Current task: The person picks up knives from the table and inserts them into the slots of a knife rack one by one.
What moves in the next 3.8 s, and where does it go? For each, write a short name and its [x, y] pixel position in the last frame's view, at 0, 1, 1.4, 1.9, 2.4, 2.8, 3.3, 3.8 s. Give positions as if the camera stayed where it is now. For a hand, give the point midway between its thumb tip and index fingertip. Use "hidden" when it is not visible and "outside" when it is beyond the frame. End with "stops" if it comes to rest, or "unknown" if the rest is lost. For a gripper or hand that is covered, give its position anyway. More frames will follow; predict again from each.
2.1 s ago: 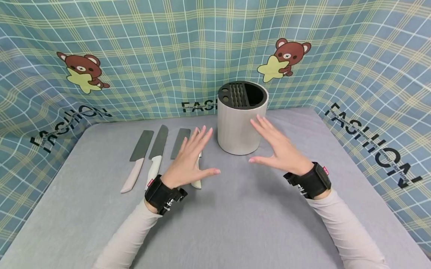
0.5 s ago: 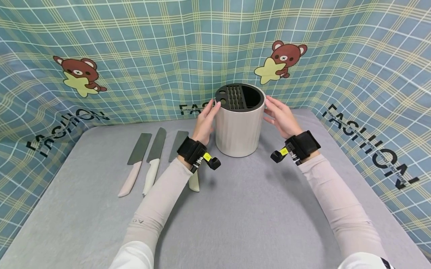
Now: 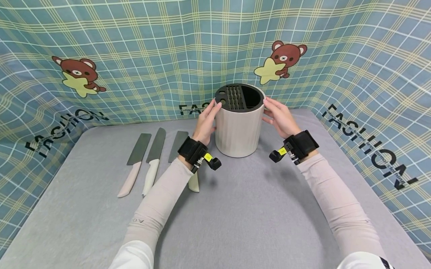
white cylindrical knife rack with black top: [238, 122] [240, 122] [241, 127] [241, 133] [240, 137] [240, 142] stops
right hand: [265, 98] [268, 98] [268, 102] [269, 107] [269, 113] [270, 118] stops

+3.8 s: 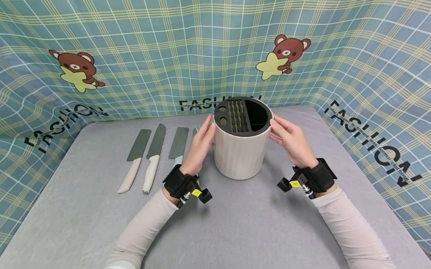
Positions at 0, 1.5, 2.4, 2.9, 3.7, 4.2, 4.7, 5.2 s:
left hand: [211, 119] [166, 141] [147, 163] [139, 170] [133, 175] [135, 176] [140, 176] [139, 167]

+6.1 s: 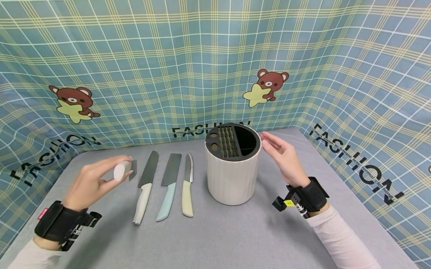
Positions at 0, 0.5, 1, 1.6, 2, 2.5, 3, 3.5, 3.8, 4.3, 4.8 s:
pink-handled knife: [128, 170] [151, 162] [183, 166] [207, 173] [215, 171] [218, 172] [220, 173] [226, 171] [231, 167] [242, 161] [254, 153]
left hand: [130, 167] [154, 161] [187, 162] [215, 167] [220, 168] [224, 170] [227, 166] [199, 140] [203, 137] [206, 141] [207, 140]
right hand: [265, 139] [265, 135] [247, 134] [228, 140] [222, 147] [221, 152] [225, 150] [236, 143] [246, 138] [265, 130] [284, 123]

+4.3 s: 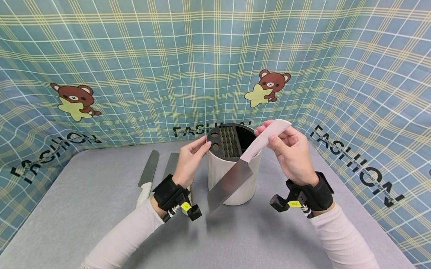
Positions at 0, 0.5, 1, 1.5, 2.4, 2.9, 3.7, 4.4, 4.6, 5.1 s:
pink-handled knife: [244, 161] [256, 153] [267, 146] [282, 135] [281, 108] [273, 102] [265, 98] [259, 94] stops
right hand: [268, 130] [287, 123] [303, 117] [324, 105] [319, 79] [308, 72] [293, 64] [282, 57] [281, 57] [278, 56]

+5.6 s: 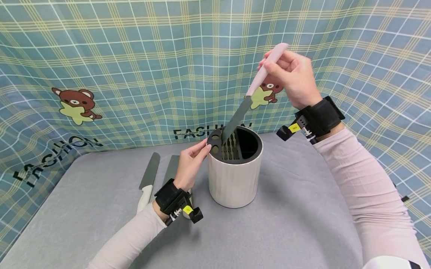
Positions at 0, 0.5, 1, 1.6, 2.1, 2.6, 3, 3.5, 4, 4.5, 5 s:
pink-handled knife: [249, 96] [235, 109] [227, 122] [223, 132] stops
right hand: [264, 62] [244, 77] [231, 98] [225, 112] [217, 115] [216, 117] [218, 119] [237, 116] [251, 127] [253, 132] [253, 133]

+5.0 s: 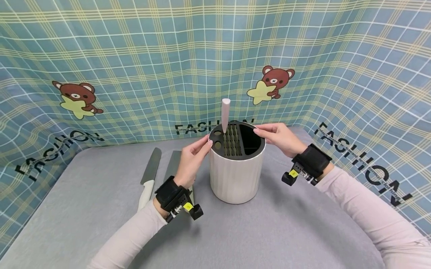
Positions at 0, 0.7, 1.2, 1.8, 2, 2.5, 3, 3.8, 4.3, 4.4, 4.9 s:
white-handled knife: [149, 182] [149, 182] [149, 182] [149, 182] [149, 182] [149, 182] [149, 184] [150, 181] [151, 175] [150, 173] [148, 169]
left hand: [207, 141] [159, 161] [150, 182] [144, 192] [146, 194] [146, 196] [147, 197] [152, 189] [148, 182] [151, 180] [144, 175]

